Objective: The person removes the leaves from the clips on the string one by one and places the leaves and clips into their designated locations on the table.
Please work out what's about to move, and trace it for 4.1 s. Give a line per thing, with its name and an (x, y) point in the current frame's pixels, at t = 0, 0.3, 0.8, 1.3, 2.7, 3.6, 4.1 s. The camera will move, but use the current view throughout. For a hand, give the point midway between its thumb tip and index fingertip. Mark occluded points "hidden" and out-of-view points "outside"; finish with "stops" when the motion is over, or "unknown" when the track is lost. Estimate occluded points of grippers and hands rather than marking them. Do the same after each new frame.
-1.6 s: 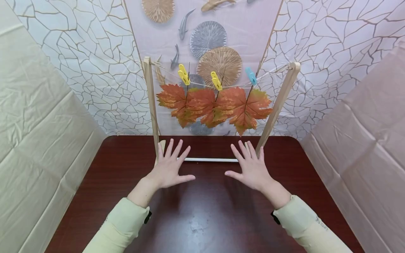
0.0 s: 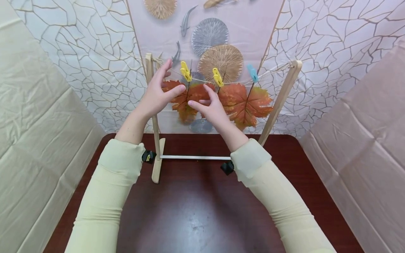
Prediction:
orange maple leaf: (184, 103) (184, 103) (178, 108) (177, 114) (184, 139) (212, 152) (230, 159)
yellow clothespin: (186, 71) (186, 71) (186, 74) (185, 77) (164, 88) (155, 121) (151, 140)
left hand: (183, 72) (187, 65) (190, 66) (191, 70) (167, 84) (158, 119) (151, 139)
right hand: (201, 92) (198, 87) (189, 90) (187, 93) (196, 119) (225, 132) (245, 138)

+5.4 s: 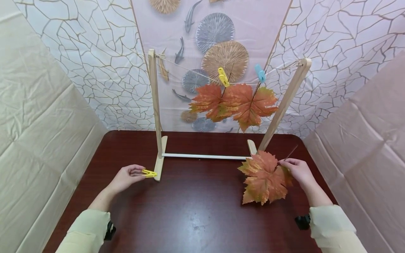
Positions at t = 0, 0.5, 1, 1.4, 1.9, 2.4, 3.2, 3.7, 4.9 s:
orange maple leaf: (265, 178) (269, 182) (268, 187) (266, 188) (265, 202) stops
yellow clothespin: (149, 174) (151, 181) (152, 186) (151, 185) (151, 189) stops
left hand: (151, 172) (151, 180) (152, 186) (151, 185) (149, 179) (151, 154) (176, 127) (192, 108) (222, 72)
right hand: (282, 162) (286, 169) (286, 177) (286, 183) (288, 180) (278, 155) (259, 130) (250, 114) (229, 89)

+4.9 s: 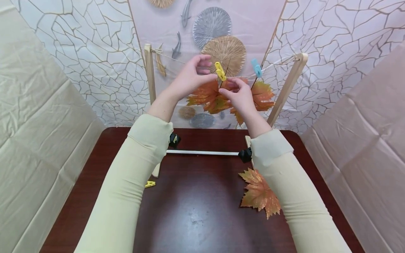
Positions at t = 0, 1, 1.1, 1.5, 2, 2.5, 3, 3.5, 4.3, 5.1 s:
orange maple leaf: (211, 97) (208, 109) (206, 112) (198, 121) (192, 135) (201, 143) (220, 153) (238, 166) (266, 185) (264, 193)
yellow clothespin: (220, 71) (220, 73) (219, 71) (207, 66) (191, 83) (177, 104) (162, 121) (151, 138) (144, 163) (142, 170)
left hand: (219, 67) (223, 68) (220, 65) (206, 61) (191, 80) (178, 101) (167, 119) (155, 139) (146, 163) (142, 173)
right hand: (227, 85) (221, 93) (219, 95) (211, 105) (204, 119) (213, 129) (230, 135) (249, 144) (276, 164) (282, 176)

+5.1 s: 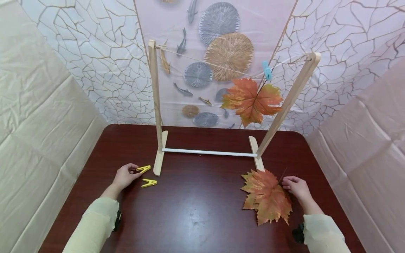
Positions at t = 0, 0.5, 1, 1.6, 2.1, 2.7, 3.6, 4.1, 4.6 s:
orange maple leaf: (253, 100) (253, 100) (253, 100) (253, 100) (253, 100) (253, 100) (258, 115) (254, 118) (259, 133)
blue clothespin: (267, 71) (267, 71) (267, 71) (267, 71) (267, 71) (267, 71) (267, 70) (251, 54) (218, 71)
left hand: (144, 171) (145, 150) (168, 121) (202, 88) (235, 71) (265, 64) (271, 64) (250, 49) (219, 68)
right hand: (286, 179) (290, 163) (294, 137) (283, 113) (276, 93) (265, 87) (263, 94) (262, 100) (268, 112)

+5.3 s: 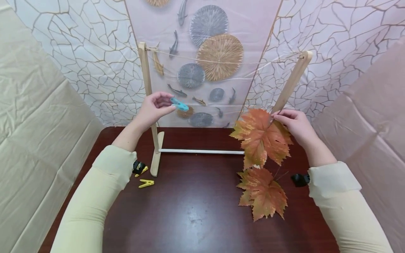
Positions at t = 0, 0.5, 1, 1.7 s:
orange maple leaf: (262, 137) (267, 149) (271, 164) (268, 186)
blue clothespin: (180, 105) (159, 125) (143, 141) (132, 161)
left hand: (180, 103) (160, 123) (144, 142) (134, 162)
right hand: (275, 116) (281, 130) (282, 144) (278, 164)

